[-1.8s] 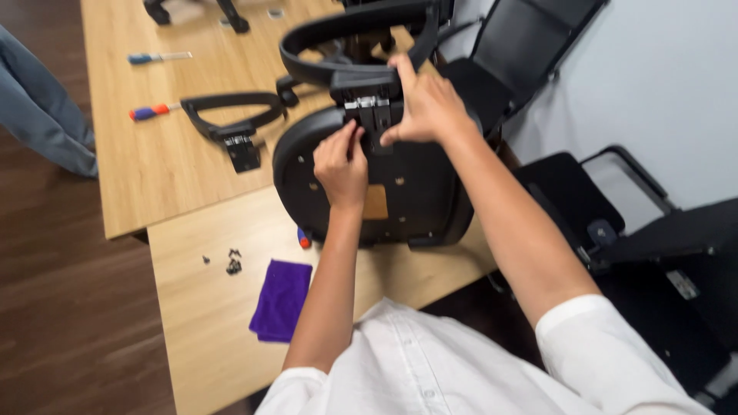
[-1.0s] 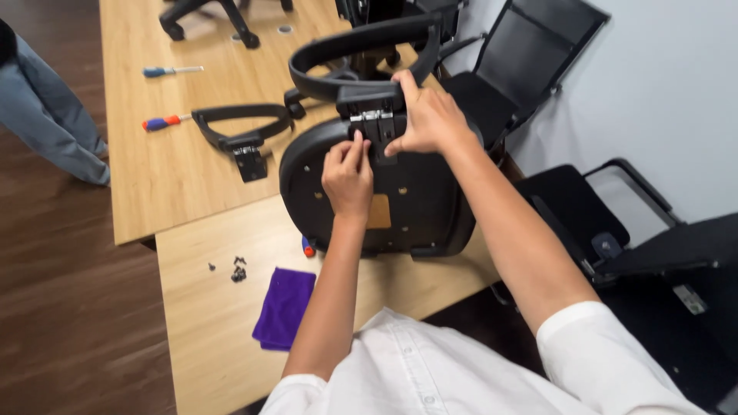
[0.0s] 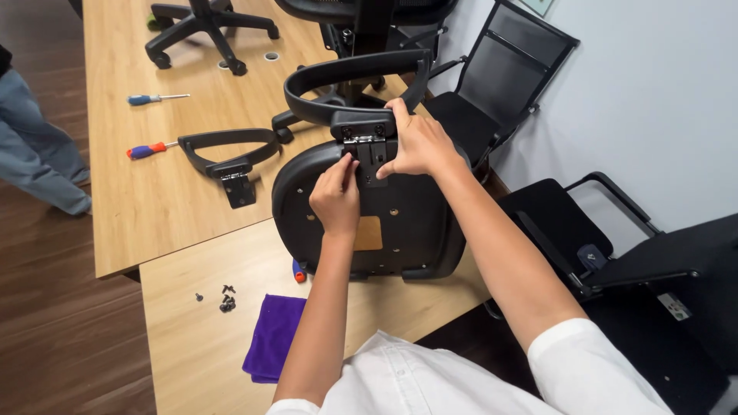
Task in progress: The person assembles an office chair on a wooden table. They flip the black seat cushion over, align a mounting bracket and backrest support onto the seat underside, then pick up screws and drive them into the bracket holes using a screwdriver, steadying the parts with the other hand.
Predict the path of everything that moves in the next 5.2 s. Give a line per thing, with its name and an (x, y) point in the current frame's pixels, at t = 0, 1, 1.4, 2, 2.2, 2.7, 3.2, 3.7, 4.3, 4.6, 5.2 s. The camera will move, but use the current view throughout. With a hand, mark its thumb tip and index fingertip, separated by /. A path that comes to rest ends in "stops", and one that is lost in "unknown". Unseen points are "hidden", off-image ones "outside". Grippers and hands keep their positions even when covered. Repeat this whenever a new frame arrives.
orange and blue screwdriver: (299, 271) (299, 271) (299, 271) (299, 271) (299, 271) (299, 271) (299, 271) (299, 271) (299, 271) (296, 253) (259, 239)
left hand: (354, 163)/(348, 155) (360, 160)/(353, 157) (361, 166)/(357, 154) (361, 163)/(357, 155) (361, 162)/(359, 153) (363, 164)/(360, 160) (362, 165)/(357, 161) (360, 169)/(353, 167) (283, 249)/(281, 248) (304, 257)/(288, 253) (272, 248)/(267, 253)

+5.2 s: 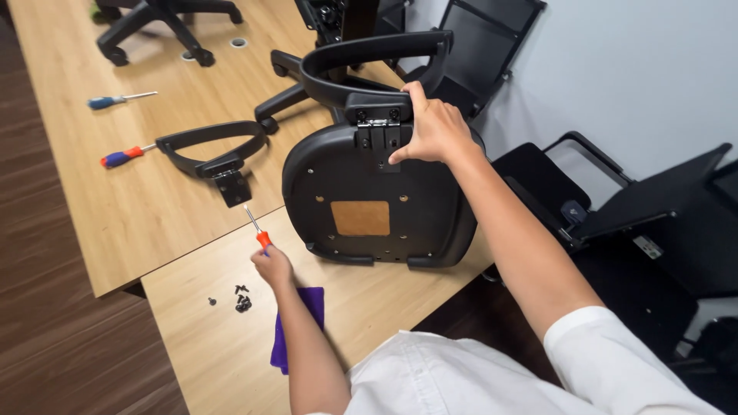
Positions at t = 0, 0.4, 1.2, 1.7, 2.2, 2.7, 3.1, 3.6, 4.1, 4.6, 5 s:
orange and blue screwdriver: (262, 236) (321, 211) (445, 222) (469, 221) (490, 222) (491, 224) (457, 216) (487, 221) (482, 227) (443, 210) (448, 210)
black chair seat: (381, 197) (387, 199) (400, 206) (401, 207) (401, 208) (400, 209) (398, 206) stops
left hand: (271, 244)/(265, 250) (298, 216)/(288, 225) (371, 210)/(357, 214) (390, 205)/(374, 203) (391, 215)/(373, 213) (391, 211)/(377, 199) (359, 240)/(358, 205) (369, 224)/(342, 210) (386, 219)/(361, 210) (358, 221)/(349, 206) (369, 214)/(357, 202)

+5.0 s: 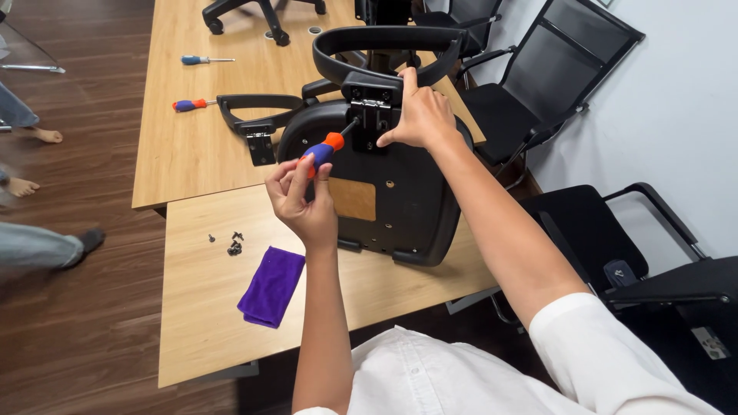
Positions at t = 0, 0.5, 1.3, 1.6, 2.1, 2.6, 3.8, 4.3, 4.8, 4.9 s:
left hand: (327, 170)/(314, 154) (315, 179)/(302, 147) (319, 168)/(295, 143) (306, 170)/(289, 139) (327, 162)/(304, 146) (310, 176)/(302, 139) (314, 165)/(306, 141) (333, 163)/(320, 149) (305, 175)/(308, 147) (308, 171)/(307, 147)

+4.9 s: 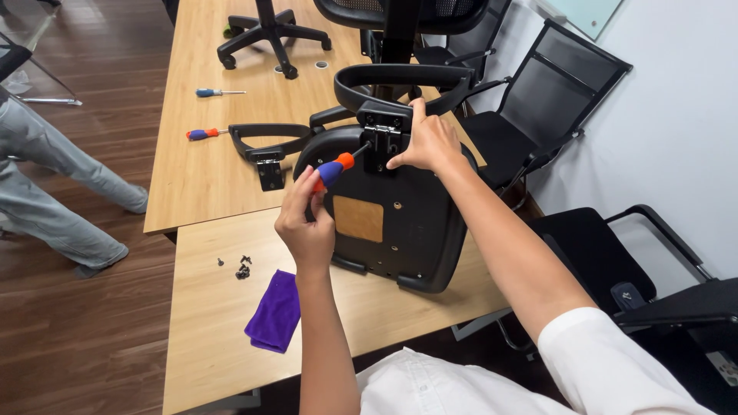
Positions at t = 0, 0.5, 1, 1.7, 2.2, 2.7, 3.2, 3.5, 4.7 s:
orange and blue screwdriver: (345, 161) (343, 161) (345, 159) (346, 158) (344, 159) (344, 158) (336, 166) (334, 180) (356, 171)
left hand: (317, 192)/(316, 169) (327, 185)/(307, 168) (315, 194)/(318, 168) (321, 191)/(312, 167) (319, 182)/(306, 162) (323, 185)/(319, 160) (317, 189)/(304, 171) (319, 190)/(301, 194) (369, 154)/(360, 156)

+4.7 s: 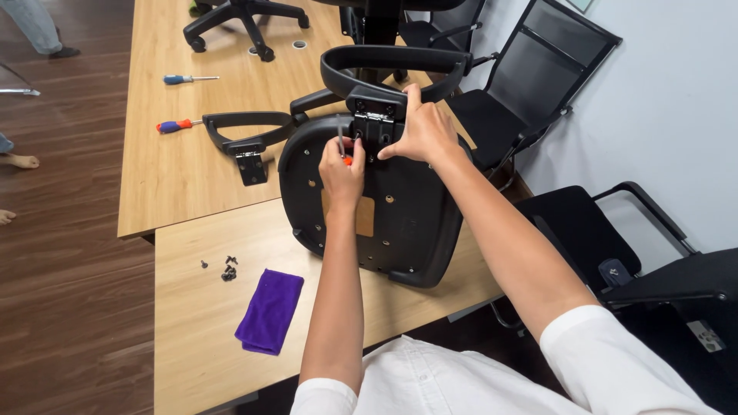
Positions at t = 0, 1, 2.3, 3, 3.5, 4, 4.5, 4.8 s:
orange and blue screwdriver: (346, 160) (273, 221) (232, 295) (254, 287) stops
black loop armrest with bracket: (377, 88) (372, 87) (381, 90) (386, 96) (389, 94) (386, 93) (389, 93) (392, 91)
small black screw: (357, 138) (295, 186) (272, 260) stops
small black screw: hidden hidden hidden hidden (250, 269) (265, 190) (313, 165) (338, 153)
left hand: (359, 141)/(350, 144) (293, 193)/(290, 186) (246, 290)/(228, 300) (264, 271)/(244, 265) (261, 265)/(257, 264) (253, 193)/(249, 182) (312, 172)/(311, 153) (334, 155)/(339, 142)
right hand: (383, 159)/(412, 93) (380, 158)/(406, 88) (389, 153)/(414, 85) (395, 152)/(418, 84) stops

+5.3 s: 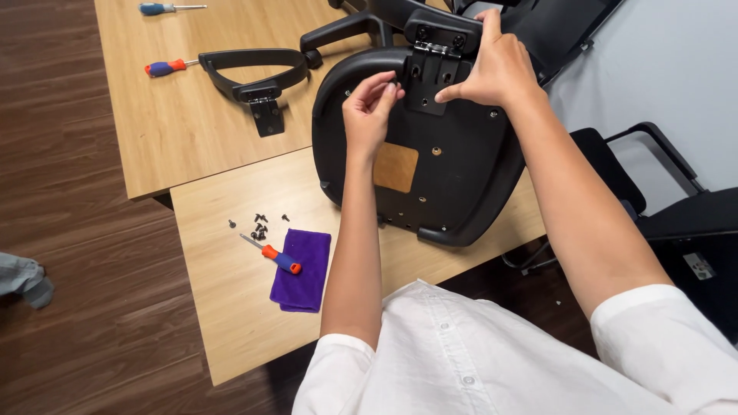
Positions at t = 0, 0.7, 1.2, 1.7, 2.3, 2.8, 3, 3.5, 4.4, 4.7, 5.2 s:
black loop armrest with bracket: (444, 17) (447, 20) (443, 25) (443, 27) (443, 28) (443, 32) (444, 36) (444, 42) (444, 33) stops
black chair seat: (415, 146) (416, 149) (418, 152) (418, 152) (418, 154) (418, 157) (420, 157) (422, 161) (413, 151) stops
small black screw: (285, 217) (285, 217) (285, 217) (285, 217) (285, 217) (285, 217) (285, 217) (285, 217) (302, 216) (307, 215) (306, 209)
small black screw: (395, 84) (412, 79) (418, 78) (416, 82) (414, 81) (413, 86) stops
left hand: (394, 86)/(394, 72) (411, 85)/(405, 73) (423, 80)/(418, 70) (421, 82)/(418, 77) (415, 82)/(412, 71) (417, 86)/(411, 76) (419, 85)/(415, 81) (385, 95)/(384, 91) (310, 219)/(308, 213) (309, 220)/(303, 214) (295, 169)/(285, 166)
right hand: (441, 99)/(483, 16) (444, 102)/(486, 19) (441, 108)/(483, 26) (440, 109)/(480, 30) (440, 109)/(482, 29) (441, 115)/(479, 37) (442, 116)/(479, 38) (444, 121)/(478, 42) (443, 111)/(475, 37) stops

